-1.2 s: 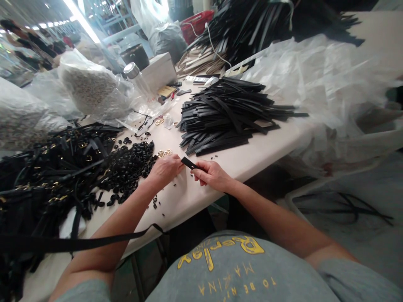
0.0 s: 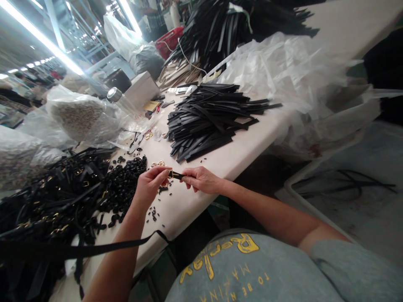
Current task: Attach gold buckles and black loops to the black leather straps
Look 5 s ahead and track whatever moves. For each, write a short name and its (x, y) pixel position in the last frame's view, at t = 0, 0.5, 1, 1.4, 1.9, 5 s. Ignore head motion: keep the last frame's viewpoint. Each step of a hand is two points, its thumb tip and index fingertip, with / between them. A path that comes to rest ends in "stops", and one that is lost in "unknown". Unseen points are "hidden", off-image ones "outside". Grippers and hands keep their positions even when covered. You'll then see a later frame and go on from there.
gold buckle: (171, 174) (179, 174) (180, 175) (180, 173) (179, 173) (183, 172)
left hand: (170, 171)/(170, 170) (172, 168)/(177, 167) (178, 172)/(178, 168) (179, 173)/(175, 173) (176, 172)/(174, 174) (179, 173)/(180, 172)
right hand: (182, 180)/(181, 184) (184, 179)/(184, 183) (183, 181)/(184, 184) (178, 181)/(185, 187) (181, 179)/(187, 183) (186, 173)/(191, 180)

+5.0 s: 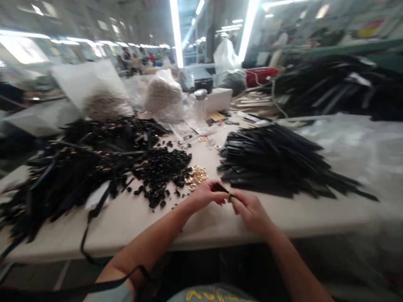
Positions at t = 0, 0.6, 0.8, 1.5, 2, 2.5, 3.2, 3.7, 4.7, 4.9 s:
black leather strap: (225, 192) (219, 199) (220, 199) (226, 202) (226, 195) (233, 199) (233, 201) (227, 201) (222, 182) (227, 177)
gold buckle: (230, 197) (223, 203) (225, 203) (231, 206) (230, 198) (234, 197) (232, 200) (230, 203) (220, 182) (222, 182)
right hand: (232, 200)/(232, 209) (226, 210)/(226, 213) unknown

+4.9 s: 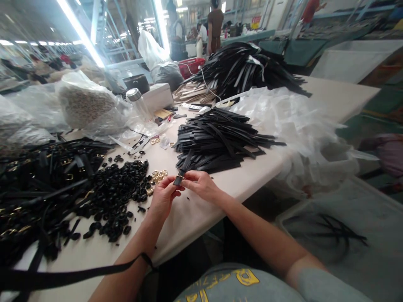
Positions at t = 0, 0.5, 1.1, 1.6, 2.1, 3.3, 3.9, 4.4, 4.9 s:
black leather strap: (183, 169) (178, 155) (174, 159) (172, 161) (170, 161) (167, 165) stops
small black loop: hidden hidden hidden (144, 170) (170, 176) (175, 177) (178, 178) stops
left hand: (181, 182)/(179, 180) (186, 181)/(185, 183) (138, 176)/(138, 175) (145, 172)/(143, 172) (172, 179)/(170, 178) (173, 182)/(170, 175) (176, 182)/(178, 176) (174, 179)/(172, 176) (177, 182)/(176, 179)

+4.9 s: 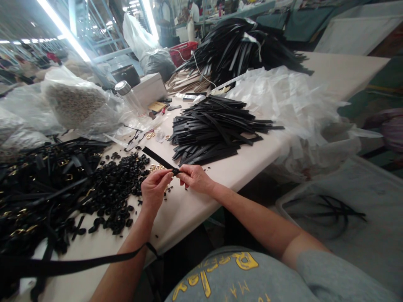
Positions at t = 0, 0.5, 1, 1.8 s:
black leather strap: (162, 161) (160, 161) (162, 158) (156, 177)
small black loop: (175, 171) (175, 172) (177, 171) (177, 179)
left hand: (172, 174)/(171, 171) (172, 175)/(172, 173) (177, 177)/(176, 173) (176, 184)/(174, 176)

